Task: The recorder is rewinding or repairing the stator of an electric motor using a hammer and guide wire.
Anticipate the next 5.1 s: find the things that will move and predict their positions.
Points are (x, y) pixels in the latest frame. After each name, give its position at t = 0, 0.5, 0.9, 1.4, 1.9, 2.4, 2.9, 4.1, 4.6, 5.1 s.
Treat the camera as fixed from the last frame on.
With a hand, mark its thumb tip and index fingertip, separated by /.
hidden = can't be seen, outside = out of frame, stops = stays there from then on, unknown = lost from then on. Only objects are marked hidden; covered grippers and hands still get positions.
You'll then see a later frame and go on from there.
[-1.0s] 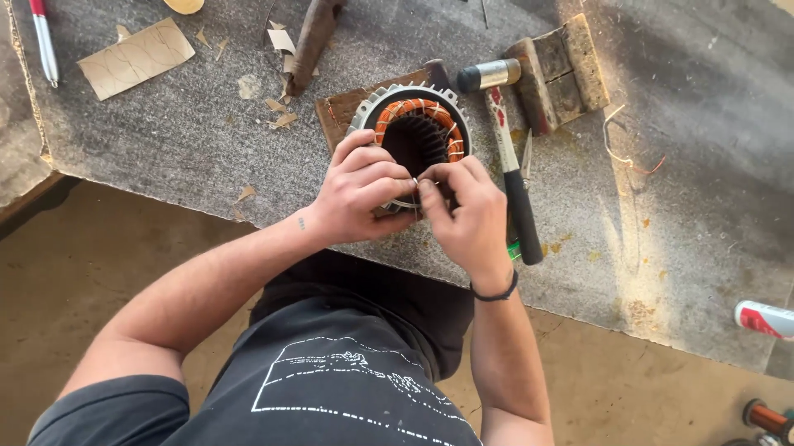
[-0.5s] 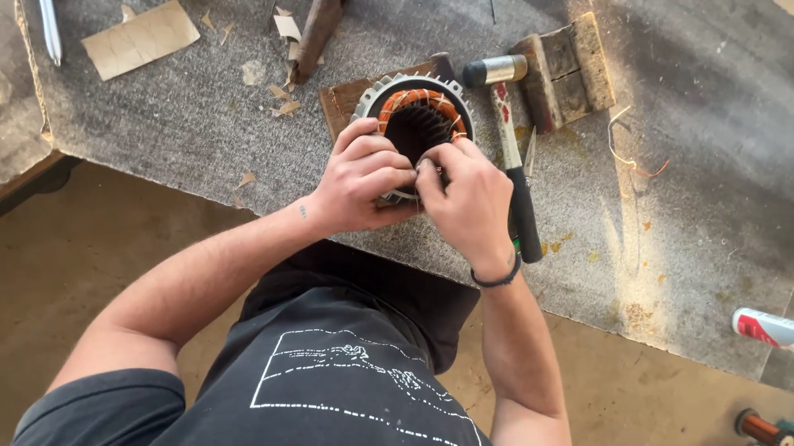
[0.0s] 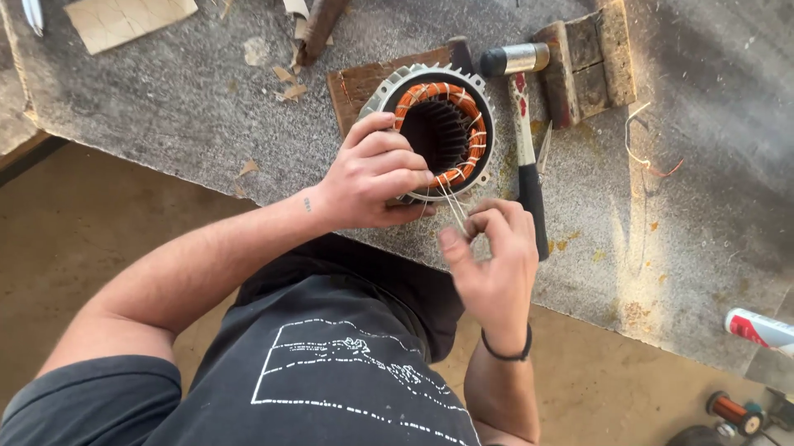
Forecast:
motor stator with copper windings: (434, 134) (435, 132) (431, 134) (430, 130) (432, 126) (440, 124) (443, 123) (419, 153) (409, 145) (413, 144)
white lacing cord: (453, 208) (479, 218) (465, 222) (459, 157) (454, 218) (449, 219) (453, 210) (443, 254) (434, 247) (419, 204)
left hand: (429, 207)/(427, 177) (435, 209)/(429, 181) (432, 210)/(427, 180) (428, 200)/(425, 173) (431, 200)/(426, 176) (457, 194)/(438, 159) (455, 188)/(438, 157) (426, 222)/(411, 194) (422, 216)/(404, 189) (422, 218)/(411, 184)
right hand: (442, 235)/(466, 231) (529, 270)/(507, 264) (485, 264)/(469, 270) (554, 116)/(500, 115) (558, 235)/(501, 251) (547, 258)/(506, 265) (544, 270)/(511, 254) (514, 374)/(482, 362) (540, 251)/(543, 237) (421, 191)/(422, 176)

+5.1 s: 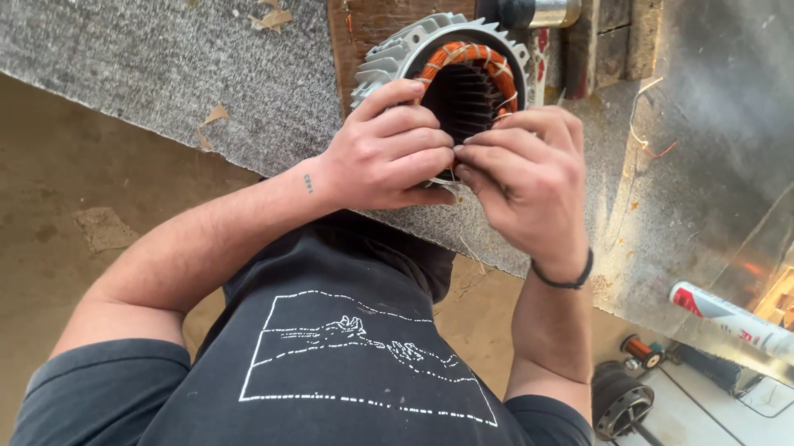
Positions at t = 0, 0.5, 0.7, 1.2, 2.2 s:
motor stator with copper windings: (457, 102) (462, 105) (463, 105) (465, 101) (473, 98)
white lacing cord: (454, 182) (460, 195) (455, 205) (512, 208) (526, 91)
left hand: (451, 195)/(446, 153) (453, 189)/(449, 155) (453, 192)/(448, 158) (457, 188)/(448, 151) (464, 184)/(456, 148)
right hand: (458, 165)/(464, 149) (470, 206)/(478, 204) (479, 201)/(500, 186) (549, 246)/(536, 252) (475, 174)/(486, 168)

